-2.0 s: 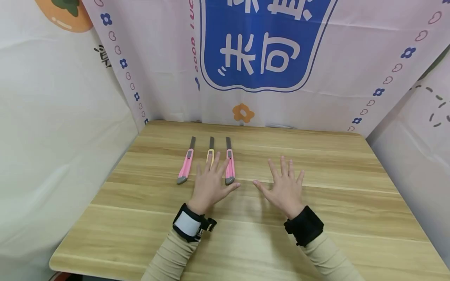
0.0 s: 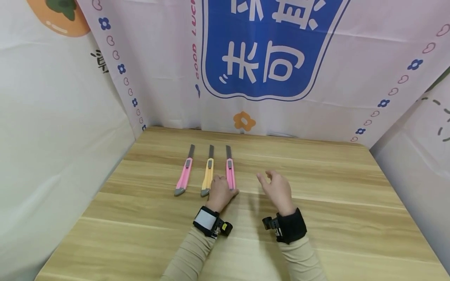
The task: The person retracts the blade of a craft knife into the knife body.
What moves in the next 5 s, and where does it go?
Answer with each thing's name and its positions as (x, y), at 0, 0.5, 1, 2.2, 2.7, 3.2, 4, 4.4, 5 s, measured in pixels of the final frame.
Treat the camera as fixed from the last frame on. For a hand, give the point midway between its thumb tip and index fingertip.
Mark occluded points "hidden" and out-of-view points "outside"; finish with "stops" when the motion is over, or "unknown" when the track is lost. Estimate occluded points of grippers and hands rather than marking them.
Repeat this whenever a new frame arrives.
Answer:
pink craft knife: (230, 170) (229, 171) (230, 170) (256, 164) (259, 165) (261, 164) (262, 165) (261, 165) (267, 169)
left hand: (227, 188) (226, 189) (225, 187) (245, 182) (251, 185) (252, 180) (255, 196) (257, 197) (259, 203)
right hand: (255, 173) (259, 173) (259, 173) (252, 167) (254, 169) (256, 168) (257, 169) (257, 168) (259, 160)

